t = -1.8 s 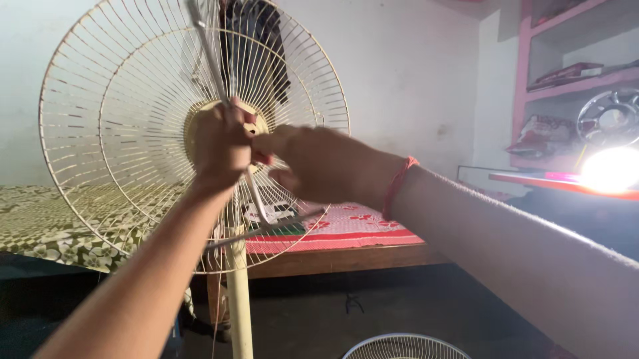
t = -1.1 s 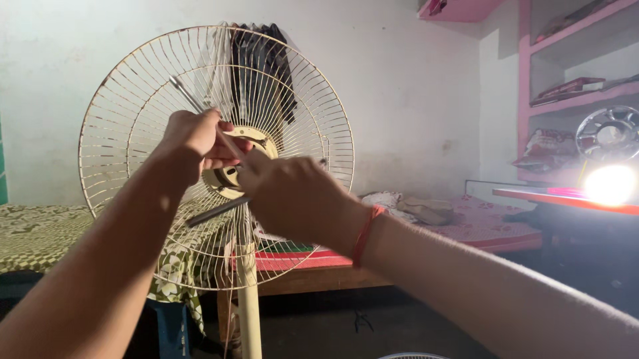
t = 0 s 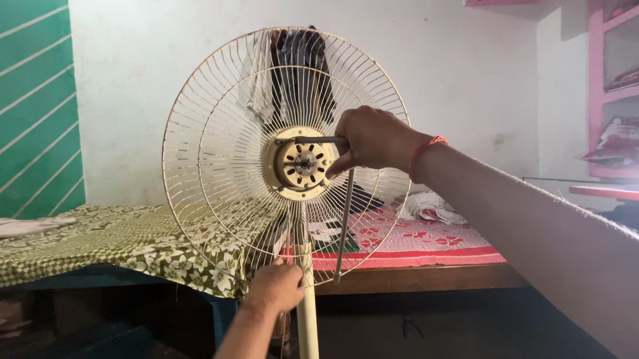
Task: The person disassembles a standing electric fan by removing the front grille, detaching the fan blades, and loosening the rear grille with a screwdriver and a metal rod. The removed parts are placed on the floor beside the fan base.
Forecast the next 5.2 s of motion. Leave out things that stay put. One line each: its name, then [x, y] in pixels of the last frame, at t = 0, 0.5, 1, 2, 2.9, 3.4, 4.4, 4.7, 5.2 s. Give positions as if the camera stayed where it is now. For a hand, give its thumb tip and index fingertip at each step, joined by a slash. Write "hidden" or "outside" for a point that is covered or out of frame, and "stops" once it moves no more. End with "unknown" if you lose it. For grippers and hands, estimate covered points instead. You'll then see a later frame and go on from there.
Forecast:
metal T-handle socket wrench: [347, 199] [342, 204] [338, 202] [327, 203] [328, 202] [328, 204] [330, 185] [326, 182] [309, 206]
cream pedestal fan with rear grille: [302, 164] [301, 162] [299, 161] [294, 161] [298, 164] [300, 163] [305, 158] [304, 162] [291, 130]
left hand: [300, 284]/[294, 286] [309, 293]/[302, 291] [314, 295]/[302, 292] [314, 293]/[301, 286] [320, 292]/[302, 295] [281, 264]/[289, 250] [284, 264]/[291, 241] [284, 259]/[291, 242] [306, 257]/[308, 250]
right hand: [333, 180]/[358, 162] [323, 187]/[347, 166] [316, 185]/[339, 166] [303, 155]/[320, 156] [308, 153]/[315, 157] [309, 154]/[318, 159] [314, 133]/[319, 133] [301, 131]/[308, 127] [281, 189]/[294, 177]

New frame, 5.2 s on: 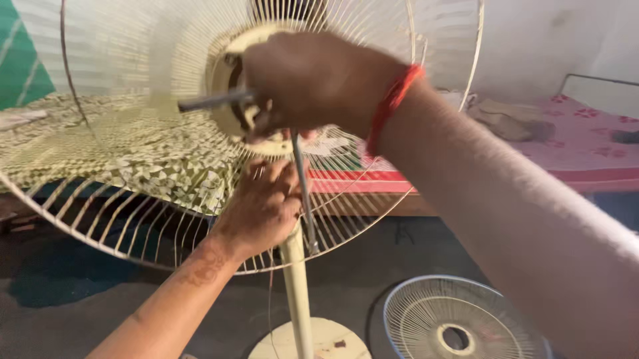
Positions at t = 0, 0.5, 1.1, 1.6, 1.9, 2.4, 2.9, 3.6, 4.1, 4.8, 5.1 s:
metal T-handle socket wrench: [299, 160] [238, 85] [398, 56] outside outside [290, 31] [330, 44] [412, 86] [443, 92] [412, 147] [423, 151]
cream pedestal fan with rear grille: [240, 90] [259, 74] outside [253, 38] [254, 58] [229, 78] [224, 74] [232, 76] [249, 107] [256, 115] [251, 114]
left hand: [297, 205]/[299, 198] [279, 184]/[297, 144] outside [262, 20]/outside [273, 33]/outside [256, 56]/outside [201, 55]/outside [247, 33]/outside [200, 53]/outside [207, 65]/outside [204, 66]/outside
right hand: [259, 137]/[278, 115] [287, 100]/[293, 96] [389, 2]/[393, 45] outside outside outside/[335, 12] [365, 36]/[352, 64] [533, 74]/[471, 97] [546, 106]/[495, 116] [515, 175]/[462, 172] [522, 181]/[467, 170]

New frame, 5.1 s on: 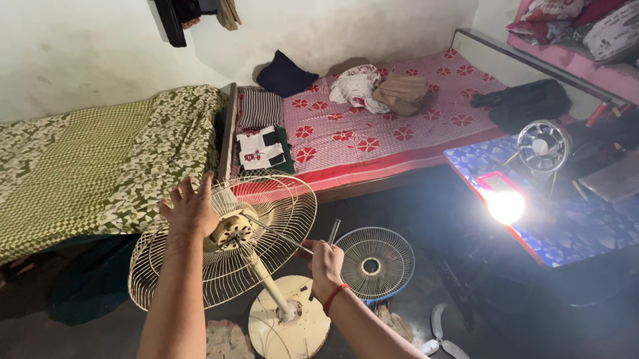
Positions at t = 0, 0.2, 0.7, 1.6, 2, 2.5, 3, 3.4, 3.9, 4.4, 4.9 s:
metal T-handle socket wrench: [290, 240] [291, 240] [286, 240] [282, 244] [276, 251] [273, 252] [270, 251] [257, 257] [265, 251] [268, 240] [268, 247]
left hand: [208, 216]/[208, 171] [208, 216]/[207, 171] [210, 215]/[208, 170] [211, 213]/[213, 174] [207, 213]/[210, 176] [201, 205]/[208, 176] [196, 207]/[201, 171] [199, 205]/[206, 174] [202, 203]/[210, 174] [202, 207]/[209, 174] [204, 209]/[209, 174]
right hand: [314, 246]/[303, 242] [314, 247]/[303, 244] [314, 250]/[300, 245] [302, 254]/[296, 250] [289, 264]/[285, 261] [285, 267]/[281, 262] [280, 265]/[276, 260] [262, 301]/[247, 292] [279, 298]/[262, 280] [292, 271]/[280, 244] [292, 286]/[295, 274]

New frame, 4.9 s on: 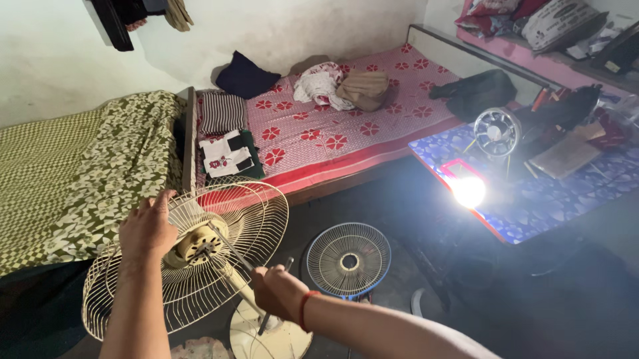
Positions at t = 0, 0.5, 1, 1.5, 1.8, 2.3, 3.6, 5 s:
metal T-handle socket wrench: [241, 258] [243, 267] [221, 280] [220, 282] [226, 280] [225, 282] [215, 290] [205, 284]
left hand: [167, 227]/[169, 189] [162, 225]/[165, 190] [173, 229]/[169, 194] [169, 226]/[172, 205] [174, 221]/[177, 202] [174, 219]/[179, 200] [172, 217]/[168, 196] [162, 217]/[159, 197]
right hand: [270, 295]/[272, 282] [271, 306]/[282, 300] [228, 285]/[236, 295] [242, 273]/[245, 300] [249, 277]/[245, 298] [246, 279]/[240, 296] [234, 302]/[232, 304] [212, 303]/[209, 297]

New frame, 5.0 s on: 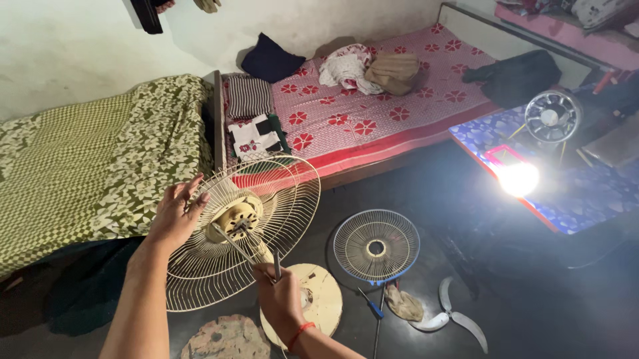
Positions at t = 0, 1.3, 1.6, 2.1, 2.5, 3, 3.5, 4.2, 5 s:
metal T-handle socket wrench: [248, 258] [263, 286] [279, 288] [283, 284] [278, 283] [280, 287] [278, 286] [274, 286] [269, 293]
right hand: [255, 276]/[251, 271] [282, 326]/[280, 311] [293, 298]/[290, 290] [297, 286]/[291, 290] [293, 287]/[287, 291] [295, 290]/[289, 293] [294, 290]/[287, 292] [292, 293]/[285, 295] [280, 305]/[277, 304]

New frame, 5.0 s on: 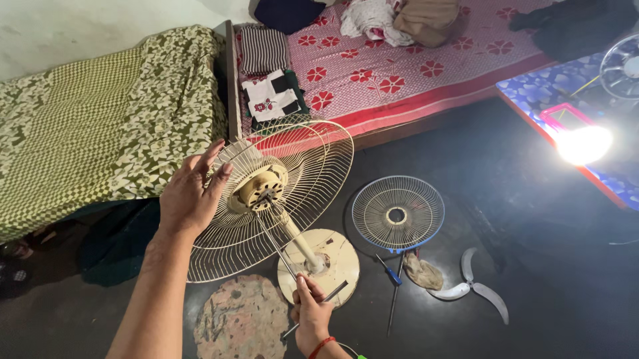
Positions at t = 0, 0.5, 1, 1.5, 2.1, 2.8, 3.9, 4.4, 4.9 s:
metal T-handle socket wrench: [290, 266] [281, 274] [309, 250] [339, 247] [330, 211] [334, 219] [328, 226] [326, 220] [334, 222]
cream pedestal fan with rear grille: [262, 187] [261, 191] [258, 193] [254, 198] [255, 199] [269, 191] [272, 187] stops
left hand: [229, 166]/[220, 141] [231, 168]/[220, 144] [231, 166]/[221, 142] [224, 164]/[216, 143] [234, 163]/[210, 147] [244, 148]/[218, 137] [245, 146]/[220, 136] [248, 145]/[221, 135] [243, 148]/[218, 139]
right hand: [301, 279]/[297, 277] [302, 317]/[297, 310] [355, 290]/[354, 281] [349, 262]/[351, 258] [345, 209]/[341, 220] [351, 221]/[340, 223] [348, 233]/[337, 234] [343, 235]/[333, 231] [349, 235]/[342, 229]

